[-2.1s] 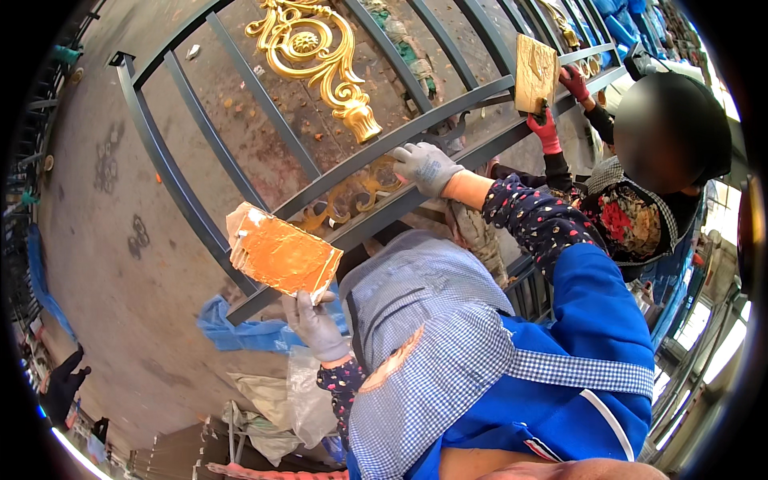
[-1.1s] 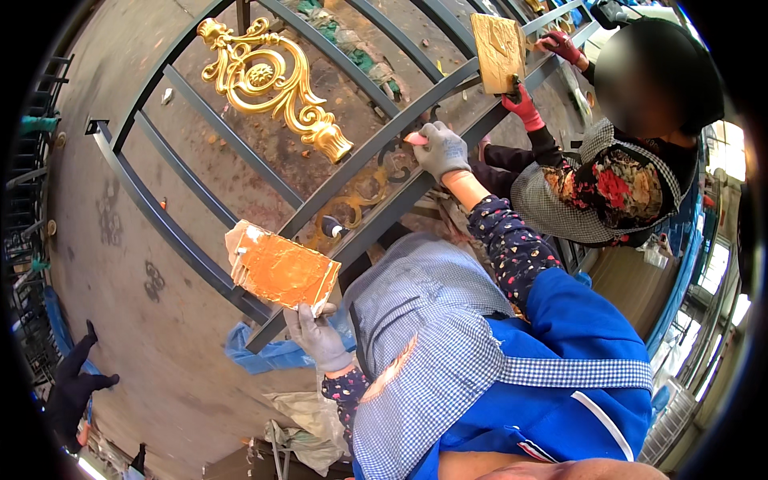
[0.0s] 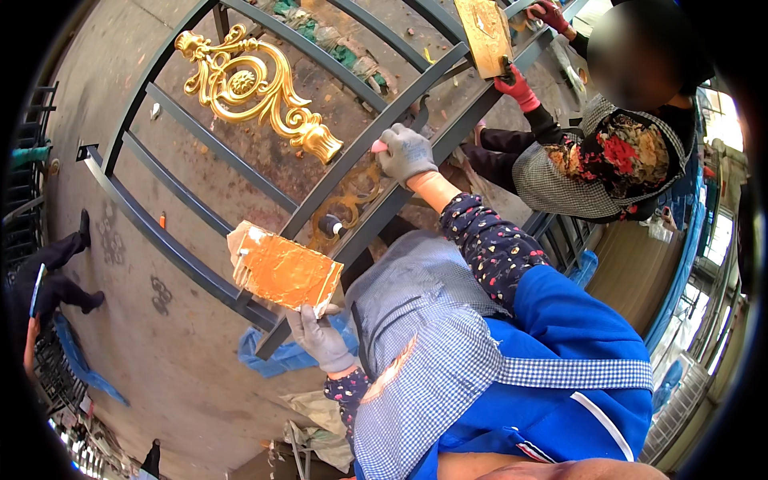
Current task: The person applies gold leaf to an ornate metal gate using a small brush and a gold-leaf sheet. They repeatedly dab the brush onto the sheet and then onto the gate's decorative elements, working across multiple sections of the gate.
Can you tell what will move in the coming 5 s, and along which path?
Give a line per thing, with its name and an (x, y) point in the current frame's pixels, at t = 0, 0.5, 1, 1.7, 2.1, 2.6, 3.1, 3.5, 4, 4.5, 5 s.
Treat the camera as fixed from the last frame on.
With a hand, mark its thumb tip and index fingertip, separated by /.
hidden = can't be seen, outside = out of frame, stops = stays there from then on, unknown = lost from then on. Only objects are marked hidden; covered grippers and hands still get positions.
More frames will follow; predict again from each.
small pink sponge applicator: (380, 146) (400, 130) (391, 167) hidden hidden hidden hidden hidden hidden hidden (386, 151)
right hand: (381, 150)/(384, 144) (397, 135)/(401, 131) (394, 169)/(392, 166) (399, 167)/(394, 169) (405, 158)/(398, 156) (405, 161)/(399, 159) (409, 161)/(401, 161) (405, 159)/(401, 161) (410, 154)/(407, 156) (405, 156)/(402, 159) (393, 159)/(381, 154)

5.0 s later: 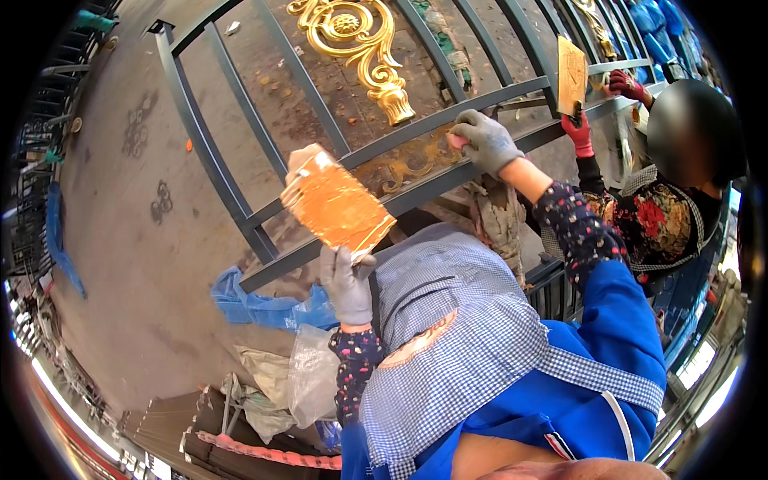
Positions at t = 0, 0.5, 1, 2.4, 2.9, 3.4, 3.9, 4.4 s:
gold-coated cardboard sheet: (336, 204) (362, 185) (369, 187) (352, 197) (350, 197) (349, 198) (349, 201) (342, 204)
small pink sponge applicator: (457, 140) (386, 199) (426, 185) (471, 141) (485, 124) (487, 118) (478, 120) (466, 150)
left hand: (344, 247)/(346, 238) (368, 236)/(368, 221) (364, 236)/(365, 221) (351, 241)/(354, 231) (347, 242)/(351, 230) (346, 244)/(350, 233) (345, 246)/(348, 235) (341, 249)/(344, 239)
right hand: (460, 150)/(452, 141) (398, 204)/(395, 196) (436, 192)/(436, 182) (470, 140)/(476, 135) (478, 127)/(485, 123) (482, 118)/(488, 116) (475, 119)/(483, 117) (475, 150)/(469, 143)

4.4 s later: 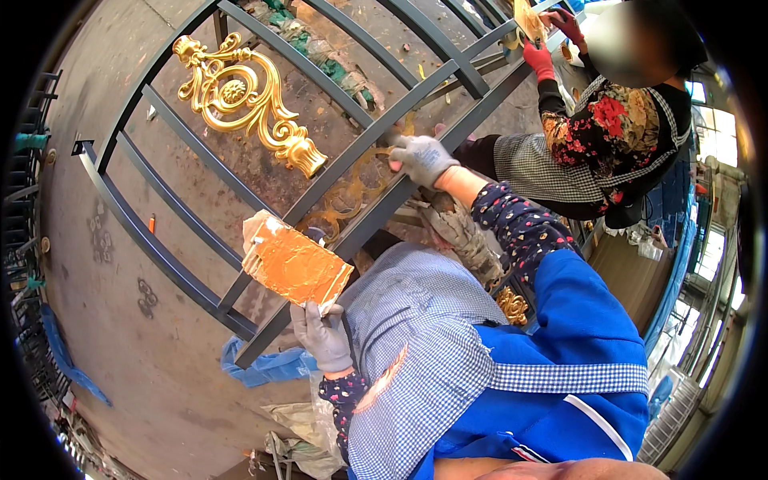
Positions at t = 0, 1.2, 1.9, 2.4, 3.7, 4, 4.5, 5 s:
gold-coated cardboard sheet: (296, 262) (292, 272) (286, 273) (290, 273) (282, 290) stops
small pink sponge applicator: (396, 164) hidden (397, 150) (415, 140) (339, 201) hidden hidden hidden
left hand: (309, 303)/(309, 292) (304, 310)/(305, 298) (303, 309)/(303, 299) (305, 307)/(305, 298) (302, 317)/(302, 309) stops
right hand: (405, 162)/(397, 157) (409, 167)/(400, 168) (400, 153)/(402, 147) (413, 144)/(416, 137) (345, 202)/(343, 197) (371, 199)/(364, 199) (381, 185)/(371, 185) (383, 195)/(375, 195)

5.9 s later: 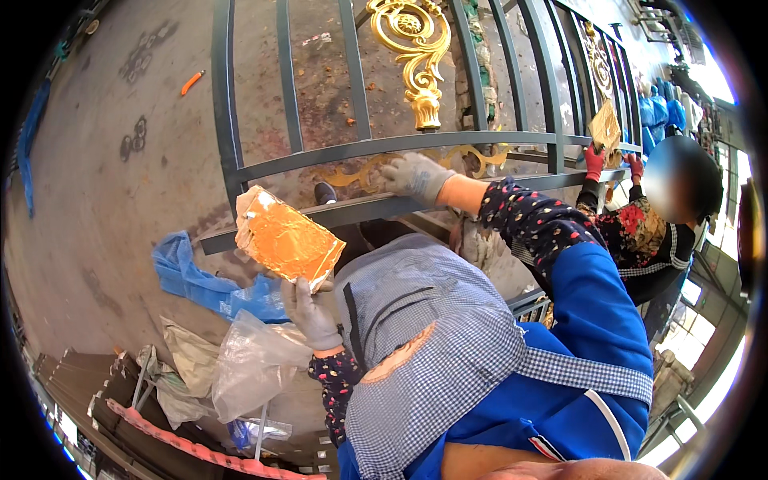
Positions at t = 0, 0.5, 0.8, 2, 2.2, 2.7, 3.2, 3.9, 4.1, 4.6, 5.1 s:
gold-coated cardboard sheet: (288, 238) (299, 222) (318, 208) (279, 252) (278, 253) (277, 255) (274, 254) (266, 239) (269, 237) (276, 236) (277, 233)
small pink sponge applicator: hidden (412, 170) (345, 212) (325, 178) (349, 180) (337, 176) (359, 176) (367, 185) (372, 178) (403, 181) (381, 201)
left hand: (301, 279)/(303, 269) (312, 267)/(317, 261) (332, 256)/(333, 244) (298, 288)/(301, 282) (296, 288)/(300, 283) (312, 288)/(304, 287) (292, 289)/(293, 281) (274, 281)/(277, 274) stops
right hand: (407, 188)/(398, 188) (417, 175)/(414, 171) (356, 215)/(348, 207) (333, 182)/(331, 177) (351, 184)/(351, 178) (340, 181)/(342, 175) (359, 181)/(366, 173) (371, 190)/(377, 183) (371, 182)/(380, 177) (396, 183)/(405, 182) (386, 204)/(387, 201)

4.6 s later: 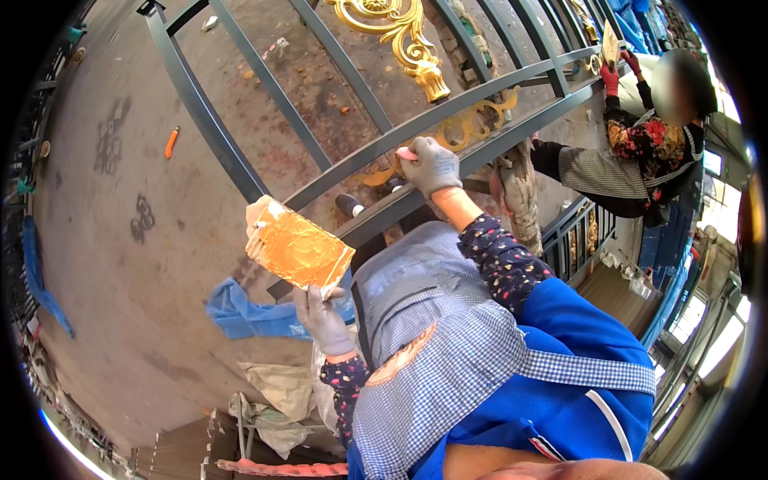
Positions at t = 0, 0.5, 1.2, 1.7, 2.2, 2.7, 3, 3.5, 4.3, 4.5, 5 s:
gold-coated cardboard sheet: (298, 246) (298, 243) (300, 239) (300, 238) (299, 240) (297, 244) (299, 253) (304, 260) stops
small pink sponge applicator: (406, 154) (390, 180) (429, 138) (421, 138) (423, 134) (389, 150) hidden hidden hidden (364, 153) (361, 172)
left hand: (312, 285)/(311, 276) (310, 282)/(312, 277) (311, 280)/(312, 271) (310, 278)/(311, 270) (310, 280)/(311, 272) (313, 283)/(315, 276) (320, 287)/(323, 282) (326, 290)/(330, 282) (332, 294)/(332, 285) (338, 286)/(333, 283) (333, 287)/(332, 279)
right hand: (399, 157)/(408, 153) (396, 181)/(396, 178) (423, 143)/(430, 139) (416, 143)/(424, 140) (420, 138)/(428, 134) (393, 155)/(396, 147) (403, 163)/(399, 161) (400, 151)/(393, 156) (396, 136)/(392, 134) (375, 149)/(371, 149) (392, 147)/(383, 150)

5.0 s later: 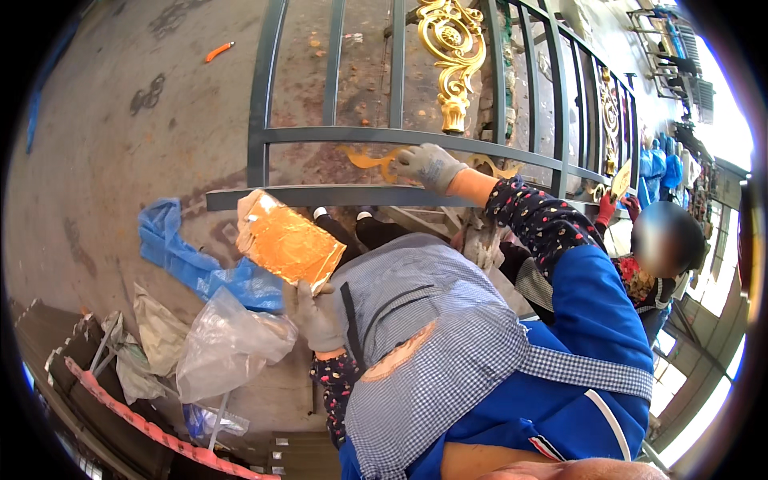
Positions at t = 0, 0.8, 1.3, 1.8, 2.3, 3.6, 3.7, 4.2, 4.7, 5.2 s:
gold-coated cardboard sheet: (289, 241) (335, 202) (301, 223) (302, 224) (304, 224) (306, 213) (307, 212) (310, 204) stops
small pink sponge applicator: (383, 186) (371, 233) (388, 178) hidden hidden (412, 174) (412, 169) (455, 179) (447, 181) (465, 183)
left hand: (310, 281)/(309, 271) (342, 255)/(343, 245) (311, 267)/(315, 262) (313, 269)/(317, 264) (310, 267)/(316, 263) (307, 261)/(308, 255) (305, 260)/(306, 254) (301, 251)/(301, 242) (297, 247)/(297, 239) (296, 249)/(297, 237)
right hand: (416, 175)/(407, 172) (382, 234)/(377, 232) (399, 180)/(393, 175) (418, 185)/(408, 181) (411, 190)/(401, 188) (417, 180)/(424, 174) (416, 176)/(422, 171) (449, 182)/(454, 180) (447, 184)/(451, 181) (461, 183)/(466, 184)

